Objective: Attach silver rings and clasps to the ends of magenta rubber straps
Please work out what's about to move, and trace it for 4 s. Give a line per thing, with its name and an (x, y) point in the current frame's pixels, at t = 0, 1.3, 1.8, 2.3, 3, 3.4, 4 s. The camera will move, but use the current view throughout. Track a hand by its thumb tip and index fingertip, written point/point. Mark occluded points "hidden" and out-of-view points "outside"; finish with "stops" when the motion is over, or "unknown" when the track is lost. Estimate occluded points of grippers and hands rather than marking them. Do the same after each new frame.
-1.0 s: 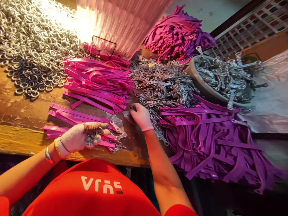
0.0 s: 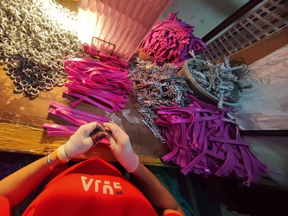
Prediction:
magenta rubber strap: hidden (86, 101) (76, 108) (76, 113) (76, 117) (85, 117) (85, 117)
silver metal clasp: (106, 130) hidden (109, 119) (105, 124) (106, 128) (121, 127) (121, 127)
left hand: (104, 134)/(104, 136) (106, 112)/(110, 112) (107, 114)/(102, 121) (102, 128)/(101, 130) (105, 129)/(104, 133) (79, 109)/(81, 103) (98, 122)/(98, 124)

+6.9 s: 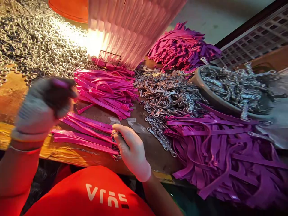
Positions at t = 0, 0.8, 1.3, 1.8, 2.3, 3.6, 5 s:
magenta rubber strap: (63, 85) (94, 117) (96, 111) (98, 113) hidden hidden hidden
silver metal clasp: (114, 133) (111, 132) (107, 136) (105, 142) hidden hidden hidden
silver metal clasp: hidden hidden hidden hidden (145, 104) (109, 141) (114, 130)
left hand: (62, 89)/(63, 85) (105, 135)/(106, 139) (103, 138)/(105, 140) (94, 144)/(99, 147) (90, 110)/(95, 114) (111, 142)/(107, 144) (81, 89)/(76, 86)
right hand: (116, 134)/(112, 128) (115, 133)/(111, 128) (104, 141)/(104, 129) (104, 146)/(109, 144) (147, 109)/(145, 107) (113, 137)/(110, 143) (114, 131)/(110, 130)

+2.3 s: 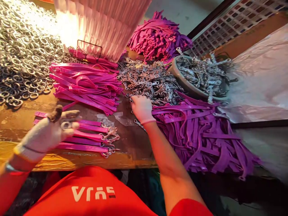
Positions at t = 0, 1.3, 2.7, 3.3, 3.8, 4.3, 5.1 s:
magenta rubber strap: hidden hidden hidden (65, 92) (37, 115) (59, 129) (65, 128)
silver metal clasp: (130, 98) (96, 142) (100, 130) (90, 145) (101, 142) (94, 134) (100, 137)
left hand: (69, 112)/(77, 115) (98, 143)/(95, 145) (58, 88)/(52, 86) (60, 91)/(58, 92) outside/(23, 85) (95, 135)/(87, 145) (94, 140)/(92, 144)
right hand: (132, 103)/(130, 101) (100, 138)/(97, 144) (100, 131)/(96, 130) (90, 146)/(86, 143) (102, 143)/(97, 136) (100, 137)/(97, 136) (98, 140)/(96, 130)

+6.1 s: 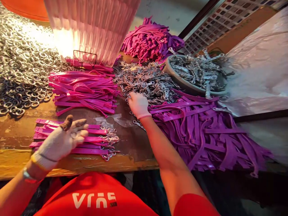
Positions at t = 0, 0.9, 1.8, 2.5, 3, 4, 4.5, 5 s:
magenta rubber strap: hidden hidden hidden (97, 102) (81, 124) (85, 125) (85, 125) (80, 136)
silver metal clasp: (128, 98) (82, 135) (96, 134) (107, 135) (105, 131) (103, 135) (103, 142) (111, 138)
left hand: (76, 119)/(84, 122) (81, 123)/(91, 122) (96, 129)/(95, 127) (95, 105)/(100, 102) (104, 128)/(99, 135) (99, 145)/(102, 145) (97, 147)/(101, 146) (70, 127)/(73, 123)
right hand: (128, 100)/(128, 99) (85, 141)/(78, 131) (96, 137)/(92, 135) (108, 137)/(103, 133) (108, 135)/(102, 128) (107, 137)/(104, 131) (104, 147)/(107, 145) (110, 142)/(115, 134)

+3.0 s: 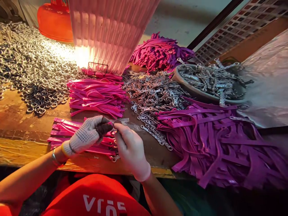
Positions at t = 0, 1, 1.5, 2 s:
magenta rubber strap: (94, 120) (96, 124) (96, 125) (91, 133)
silver metal clasp: (114, 128) (112, 134) (111, 143) (119, 139)
left hand: (114, 124)/(109, 131) (108, 143)/(111, 144) (105, 146)/(109, 146) (83, 124)/(86, 122)
right hand: (117, 133)/(112, 126) (116, 136)/(113, 131) (111, 147)/(114, 145) (118, 143)/(123, 136)

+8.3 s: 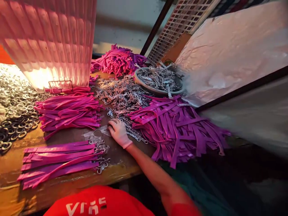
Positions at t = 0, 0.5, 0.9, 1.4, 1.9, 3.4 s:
handful of silver rings: hidden (55, 154) (58, 158) (67, 161) (66, 168) (79, 172)
silver metal clasp: hidden hidden hidden (110, 113) (26, 72) (87, 162)
right hand: (109, 125)/(108, 122) (109, 116)/(109, 115) (110, 111)/(110, 111) (111, 118)/(111, 117) (23, 61)/(22, 71) (88, 161)/(93, 166)

